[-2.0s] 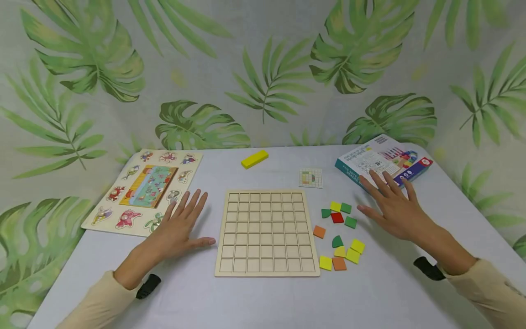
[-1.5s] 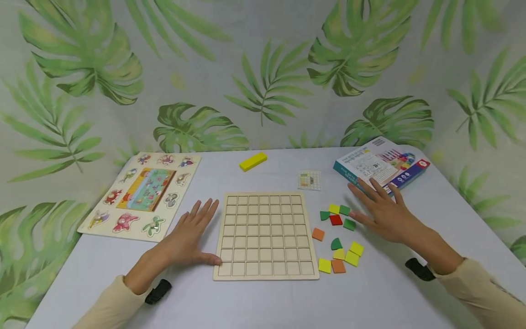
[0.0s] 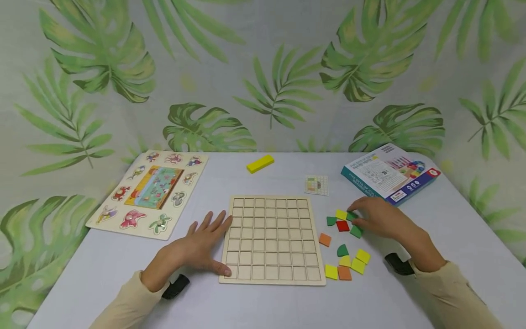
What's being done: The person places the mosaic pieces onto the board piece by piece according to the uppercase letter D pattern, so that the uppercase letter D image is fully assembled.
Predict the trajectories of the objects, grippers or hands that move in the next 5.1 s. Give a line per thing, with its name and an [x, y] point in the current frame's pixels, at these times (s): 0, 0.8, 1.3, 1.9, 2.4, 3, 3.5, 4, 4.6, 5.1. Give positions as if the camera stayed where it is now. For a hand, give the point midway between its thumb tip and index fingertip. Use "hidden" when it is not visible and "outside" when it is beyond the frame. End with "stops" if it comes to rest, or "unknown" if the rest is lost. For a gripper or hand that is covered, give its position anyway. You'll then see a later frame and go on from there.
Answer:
green square tile: [351, 217] [352, 216] [346, 210] [318, 206] [292, 207] [266, 211] [252, 213] [247, 213] stops
right hand: [350, 218] [352, 218] [347, 211] [320, 207] [294, 209] [268, 213] [255, 214] [251, 214] stops

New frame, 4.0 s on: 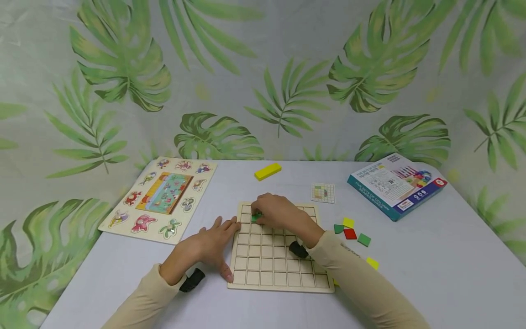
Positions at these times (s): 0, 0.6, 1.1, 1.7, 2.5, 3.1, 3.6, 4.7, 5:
right hand: [259, 220] [258, 221] [257, 218] [262, 213] [298, 224] [325, 227] [337, 228] [363, 238] [364, 239]

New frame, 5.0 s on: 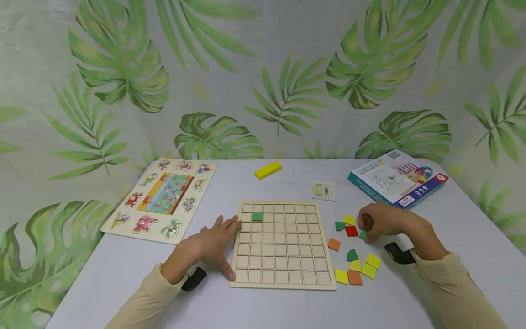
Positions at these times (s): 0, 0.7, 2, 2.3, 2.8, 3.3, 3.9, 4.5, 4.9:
green square tile: [363, 234] [353, 221] [277, 218] [270, 218] stops
right hand: [366, 236] [355, 224] [283, 218] [273, 218] [272, 219] [274, 221] [276, 221] [309, 223] [329, 217]

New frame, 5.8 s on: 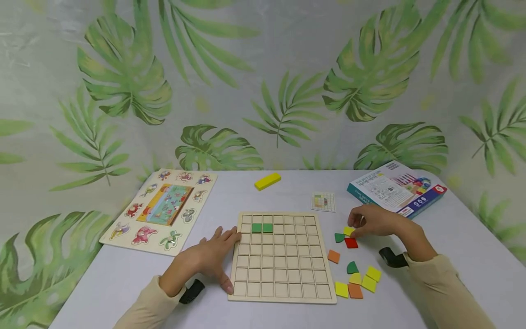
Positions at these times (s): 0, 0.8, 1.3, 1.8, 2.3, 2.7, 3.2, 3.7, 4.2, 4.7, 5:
yellow square tile: [349, 230] [348, 231] [347, 231] [342, 226] [325, 219] [302, 218] [283, 223] [278, 225] stops
right hand: [352, 232] [352, 232] [349, 229] [343, 224] [326, 215] [305, 215] [287, 220] [282, 222] [282, 224] [284, 226] [290, 227]

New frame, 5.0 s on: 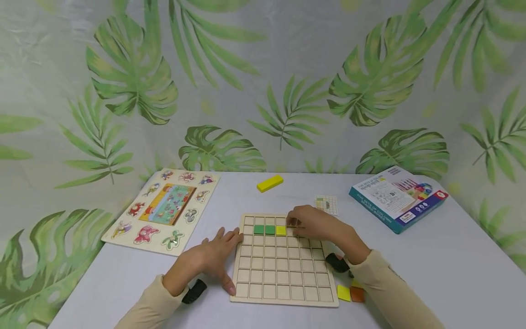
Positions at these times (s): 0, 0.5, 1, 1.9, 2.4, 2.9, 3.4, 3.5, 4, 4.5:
yellow square tile: [375, 277] [375, 277] [375, 277] [372, 274] [369, 270] [346, 259] [325, 252] [320, 252] [302, 254] [283, 247]
right hand: [293, 229] [320, 236] [352, 260] [372, 276] [366, 272] [345, 261] [324, 254] [319, 253] [303, 255] [285, 250]

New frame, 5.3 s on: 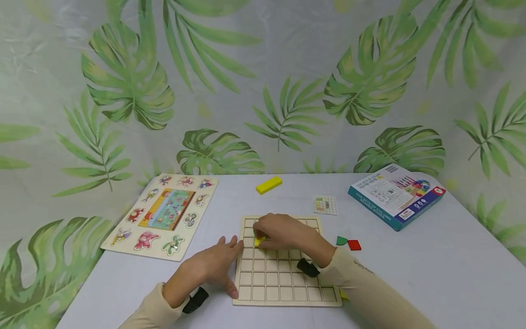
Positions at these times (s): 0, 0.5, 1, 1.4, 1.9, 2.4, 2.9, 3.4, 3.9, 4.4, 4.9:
right hand: [263, 243] [263, 243] [264, 242] [263, 242] [266, 245] [281, 253] [316, 262] [344, 272] [360, 286] stops

